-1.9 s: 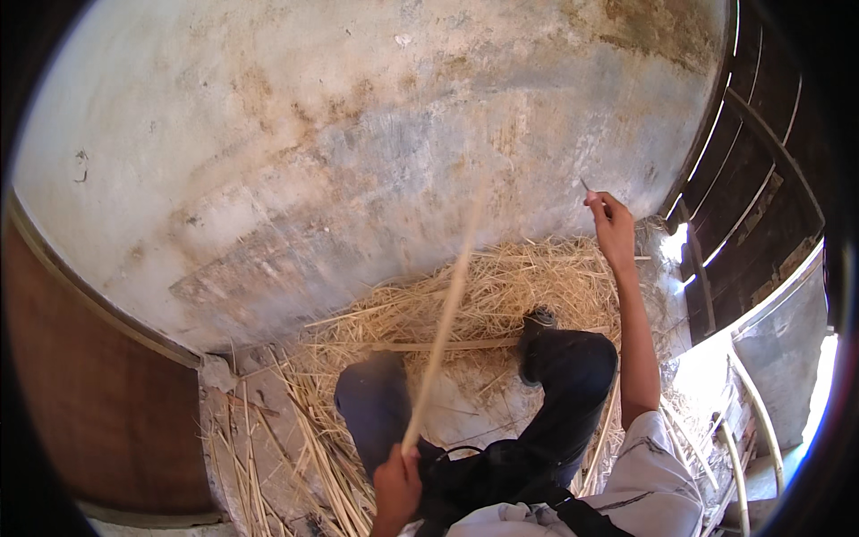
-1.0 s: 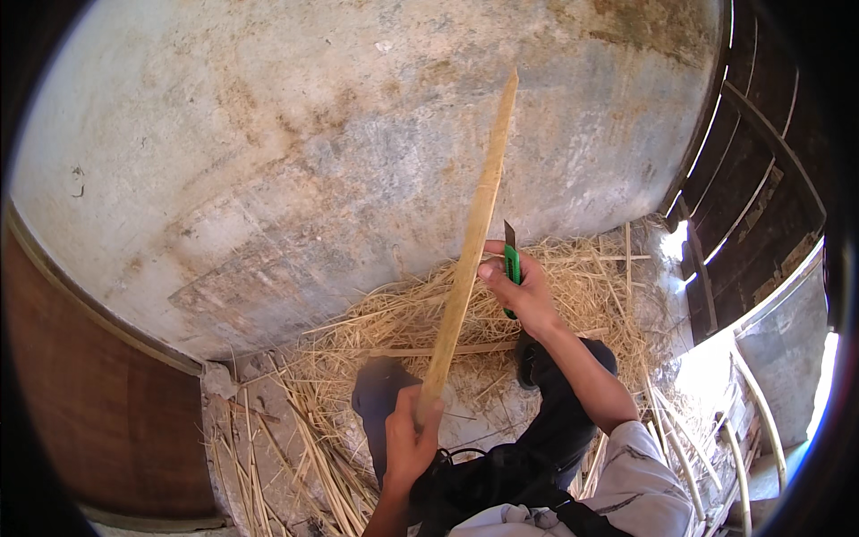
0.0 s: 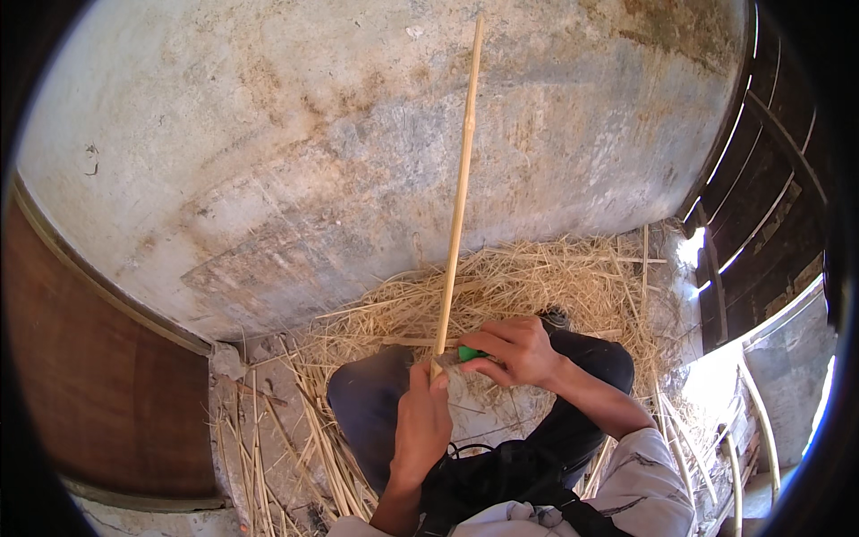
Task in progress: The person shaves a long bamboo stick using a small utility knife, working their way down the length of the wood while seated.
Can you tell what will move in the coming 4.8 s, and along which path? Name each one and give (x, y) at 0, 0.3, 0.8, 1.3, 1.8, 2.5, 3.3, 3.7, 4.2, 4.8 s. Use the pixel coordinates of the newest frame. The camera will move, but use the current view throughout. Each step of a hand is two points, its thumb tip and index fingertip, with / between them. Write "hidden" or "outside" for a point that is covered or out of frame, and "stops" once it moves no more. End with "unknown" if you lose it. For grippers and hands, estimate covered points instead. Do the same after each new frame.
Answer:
long pointed bamboo stick: (455, 235) (451, 241) (454, 258) (474, 311) (467, 312) (447, 306) (468, 244) (460, 221) (454, 234) (458, 255)
green utility knife: (470, 353) (466, 349) (470, 322) (514, 243) (505, 244) (564, 220) (501, 308) (472, 357) (477, 333) (486, 303)
left hand: (441, 377)/(436, 366) (440, 378)/(433, 374) (440, 394)/(429, 391) (446, 433)/(435, 428) (436, 437)/(430, 432) (423, 432)/(417, 425) (454, 383)/(441, 371) (468, 385)/(441, 372) (457, 379)/(434, 376) (447, 401)/(436, 406)
right hand: (464, 369)/(463, 345) (460, 364)/(463, 340) (464, 335)/(468, 315) (503, 249)/(508, 240) (496, 248)/(502, 239) (558, 209)/(550, 211) (489, 318)/(487, 304) (465, 371)/(463, 345) (465, 357)/(467, 330) (476, 316)/(481, 295)

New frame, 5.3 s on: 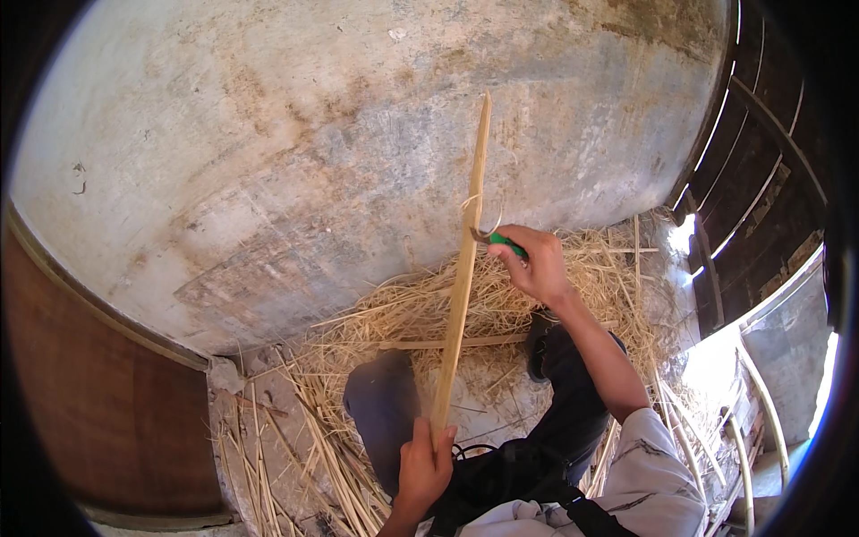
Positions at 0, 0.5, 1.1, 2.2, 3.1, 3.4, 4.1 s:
long pointed bamboo stick: (460, 293) (535, 331) (485, 289) (478, 255) (431, 228) (431, 235) (434, 254)
green utility knife: (503, 243) (575, 191) (518, 263) (510, 274) (459, 351) (458, 347) (459, 326)
left hand: (450, 427)/(437, 434) (466, 464)/(448, 462) (449, 417)/(434, 417) (450, 397)/(443, 374) (434, 373)/(424, 358) (439, 379)/(425, 363) (428, 387)/(423, 375)
right hand: (488, 250)/(494, 237) (572, 187)/(562, 191) (505, 243)/(480, 241) (493, 284)/(483, 275) (454, 367)/(454, 341) (452, 363)/(456, 337) (450, 342)/(456, 321)

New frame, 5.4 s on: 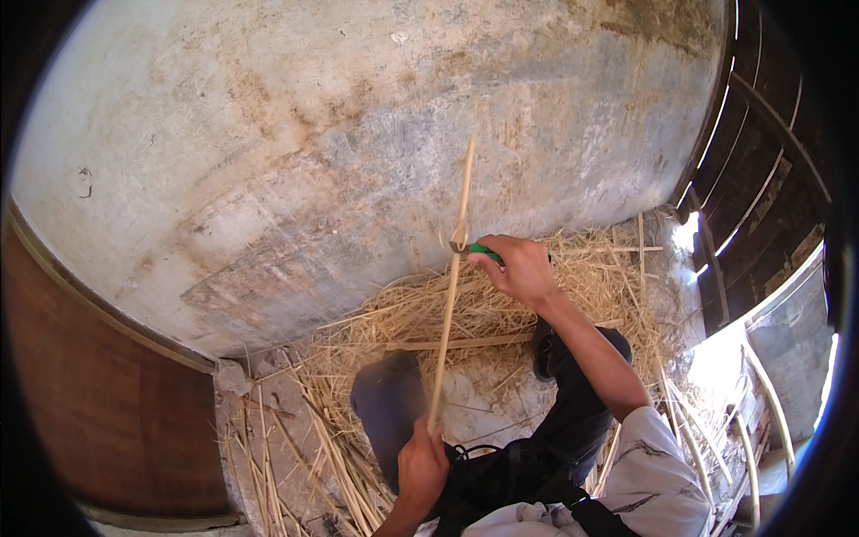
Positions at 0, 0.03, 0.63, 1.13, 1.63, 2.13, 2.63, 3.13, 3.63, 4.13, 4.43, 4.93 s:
long pointed bamboo stick: (448, 311) (447, 312) (442, 312) (444, 310) (444, 310) (447, 307) (441, 352) (464, 303) (478, 302) (469, 265) (472, 268) (458, 238)
green utility knife: (483, 251) (481, 250) (478, 250) (482, 249) (480, 249) (483, 249) (556, 200) (524, 244) (540, 238) (502, 295) (500, 291) (469, 355)
left hand: (437, 427)/(433, 417) (437, 427)/(432, 417) (430, 428)/(428, 419) (429, 426)/(425, 416) (432, 424)/(426, 413) (436, 423)/(429, 412) (431, 445)/(425, 436) (442, 422)/(436, 414) (451, 416)/(441, 402) (455, 386)/(444, 368) (449, 389)/(442, 378) (445, 382)/(438, 372)
right hand: (471, 257)/(478, 246) (470, 256)/(477, 245) (467, 255)/(477, 247) (469, 254)/(480, 247) (468, 252)/(482, 249) (468, 250)/(479, 245) (542, 190)/(546, 197) (491, 241)/(492, 231) (517, 226)/(509, 222) (468, 318)/(461, 306) (481, 304)/(477, 303) (464, 376)/(458, 344)

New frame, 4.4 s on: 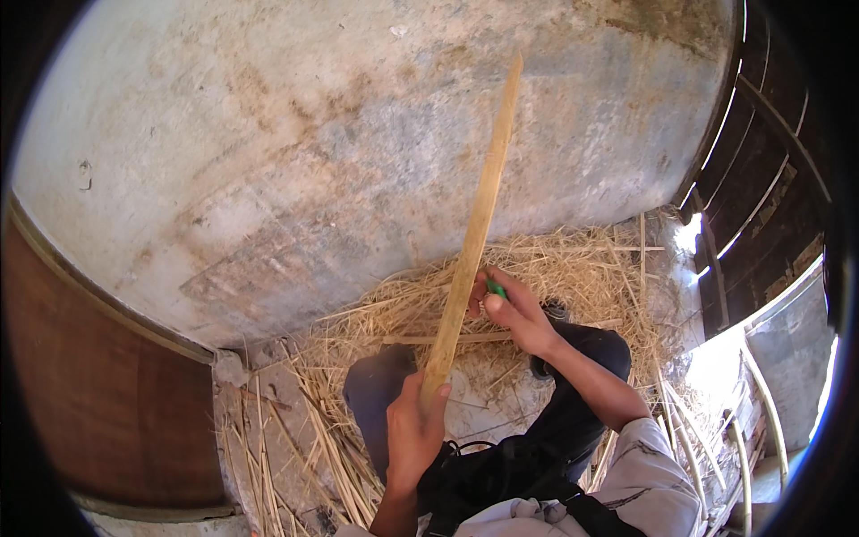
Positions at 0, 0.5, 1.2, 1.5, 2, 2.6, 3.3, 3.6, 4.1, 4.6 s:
long pointed bamboo stick: (468, 264) (454, 234) (448, 243) (453, 251) (467, 288) (455, 296) (439, 259) (436, 244) (429, 253) (438, 255)
green utility knife: (495, 289) (462, 353) (464, 333) (480, 297) (513, 228) (498, 232) (473, 323) (449, 362) (447, 357) (452, 338)
left hand: (442, 387)/(435, 375) (438, 379)/(431, 369) (430, 383)/(424, 381) (435, 394)/(428, 391) (436, 428)/(430, 425) (428, 431)/(425, 430) (424, 406)/(430, 413) (421, 393)/(425, 398) (422, 390)/(421, 392) (425, 397)/(422, 398)
right hand: (475, 302)/(472, 300) (456, 374)/(452, 341) (455, 348)/(455, 318) (468, 311)/(472, 288) (498, 235)/(502, 224) (492, 233)/(498, 221) (461, 336)/(461, 314) (444, 378)/(442, 355) (442, 373)/(441, 348) (450, 345)/(452, 321)

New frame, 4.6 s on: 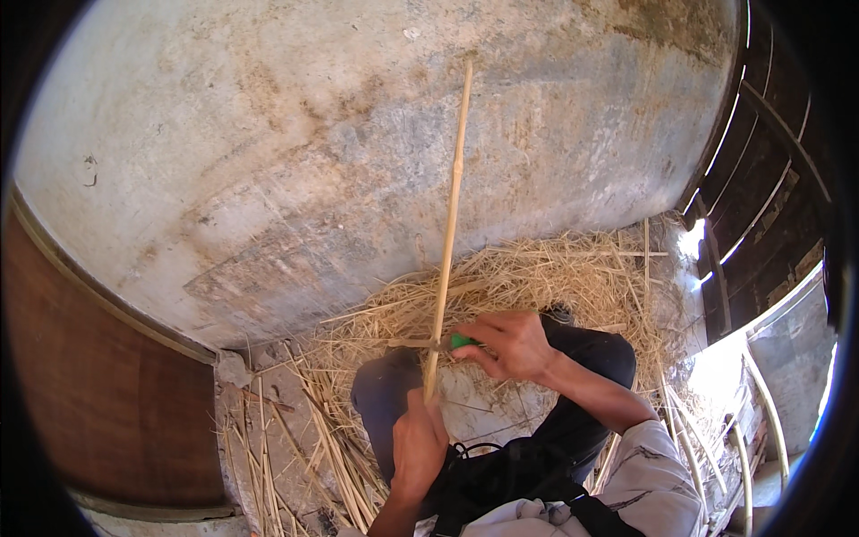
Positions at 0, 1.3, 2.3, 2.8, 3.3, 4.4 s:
long pointed bamboo stick: (447, 258) (471, 307) (497, 311) (478, 301) (513, 276) (461, 225)
green utility knife: (462, 341) (518, 235) (547, 237) (537, 257) (566, 249) (483, 337)
left hand: (433, 400)/(430, 400) (436, 431)/(433, 429) (444, 415)/(455, 414) (465, 357)/(488, 356) (471, 366)/(491, 369) (446, 362)/(442, 347)
right hand: (460, 348)/(461, 324) (508, 236)/(514, 229) (523, 225)/(525, 239) (512, 251)/(502, 240) (532, 243)/(534, 224) (475, 356)/(474, 330)

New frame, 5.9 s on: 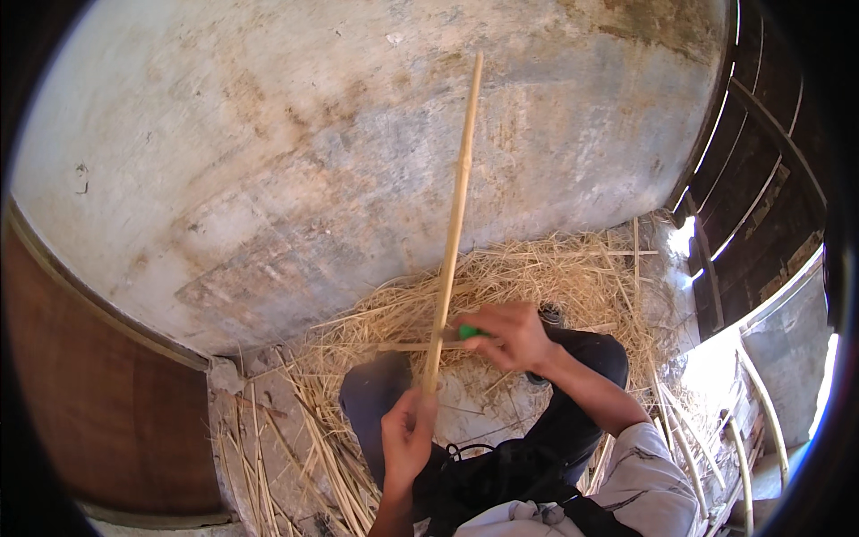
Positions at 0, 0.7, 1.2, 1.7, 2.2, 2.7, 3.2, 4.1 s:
long pointed bamboo stick: (451, 255) (448, 257) (472, 300) (457, 305) (459, 296) (476, 288) (476, 277) (486, 274)
green utility knife: (468, 332) (463, 335) (514, 236) (530, 220) (515, 255) (539, 236) (538, 245) (544, 258)
left hand: (432, 399)/(437, 389) (431, 397)/(423, 379) (441, 432)/(434, 415) (421, 438)/(405, 424) (424, 429)/(417, 411) (425, 424)/(411, 412) (442, 408)/(420, 379) (437, 394)/(458, 397)
right hand: (462, 346)/(457, 319) (455, 351)/(452, 320) (498, 241)/(503, 231) (519, 219)/(521, 211) (489, 245)/(485, 240) (513, 231)/(509, 241) (519, 230)/(511, 247) (524, 248)/(505, 249)

